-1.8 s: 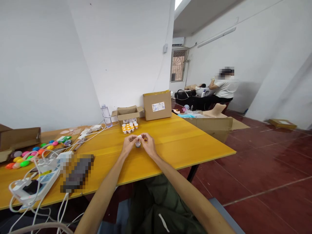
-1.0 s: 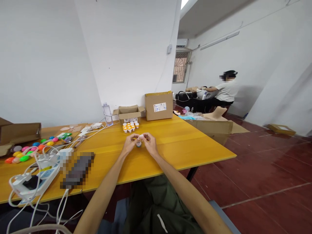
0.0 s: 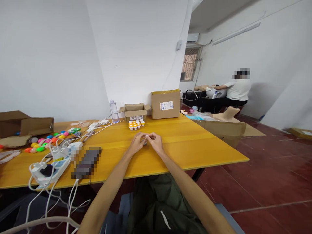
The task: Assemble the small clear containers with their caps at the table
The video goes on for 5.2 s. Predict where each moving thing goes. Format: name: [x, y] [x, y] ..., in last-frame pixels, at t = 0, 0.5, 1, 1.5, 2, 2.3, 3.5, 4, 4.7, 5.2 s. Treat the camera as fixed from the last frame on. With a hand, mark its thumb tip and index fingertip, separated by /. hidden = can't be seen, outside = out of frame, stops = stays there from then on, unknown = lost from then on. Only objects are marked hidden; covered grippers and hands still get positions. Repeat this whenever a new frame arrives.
left hand: [147, 140]/[148, 137] [147, 138]/[146, 138] [146, 138]/[146, 136] [147, 136]/[144, 135] [146, 134]/[145, 135] [145, 132]/[145, 139] [148, 137]/[148, 135] [149, 138]/[148, 136] [148, 136]/[148, 135] [147, 135]/[147, 134]

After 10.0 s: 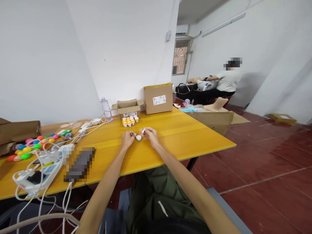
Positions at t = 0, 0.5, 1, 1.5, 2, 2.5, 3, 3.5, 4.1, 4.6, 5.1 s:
small white cap piece: [143, 131] [141, 132] [140, 131] [140, 131] [140, 131] [132, 127] [131, 128] [129, 128] [131, 128] [133, 129] [135, 129]
left hand: [135, 135]/[136, 136] [137, 131]/[139, 132] [141, 133]/[142, 134] [141, 131]/[143, 131] [141, 131]/[142, 130] [133, 126]/[134, 129] [133, 127]/[132, 130] [130, 126]/[130, 128] [132, 127]/[132, 127] [136, 130]/[134, 128] [137, 131]/[135, 129]
right hand: [143, 128]/[144, 130] [141, 129]/[141, 131] [140, 130]/[141, 130] [140, 130]/[141, 131] [141, 130]/[141, 131] [136, 137]/[135, 137] [135, 137]/[134, 139] [136, 135]/[135, 139] [135, 137]/[131, 138] [138, 138]/[135, 140] [140, 133]/[140, 133]

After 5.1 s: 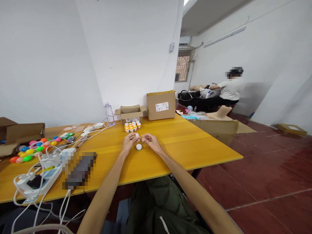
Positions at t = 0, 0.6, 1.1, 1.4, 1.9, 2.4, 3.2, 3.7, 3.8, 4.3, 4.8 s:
left hand: [139, 137]/[137, 135] [141, 137]/[140, 136] [142, 139]/[141, 135] [144, 140]/[143, 137] [144, 140]/[143, 136] [144, 141]/[143, 136] [144, 139]/[143, 138] stops

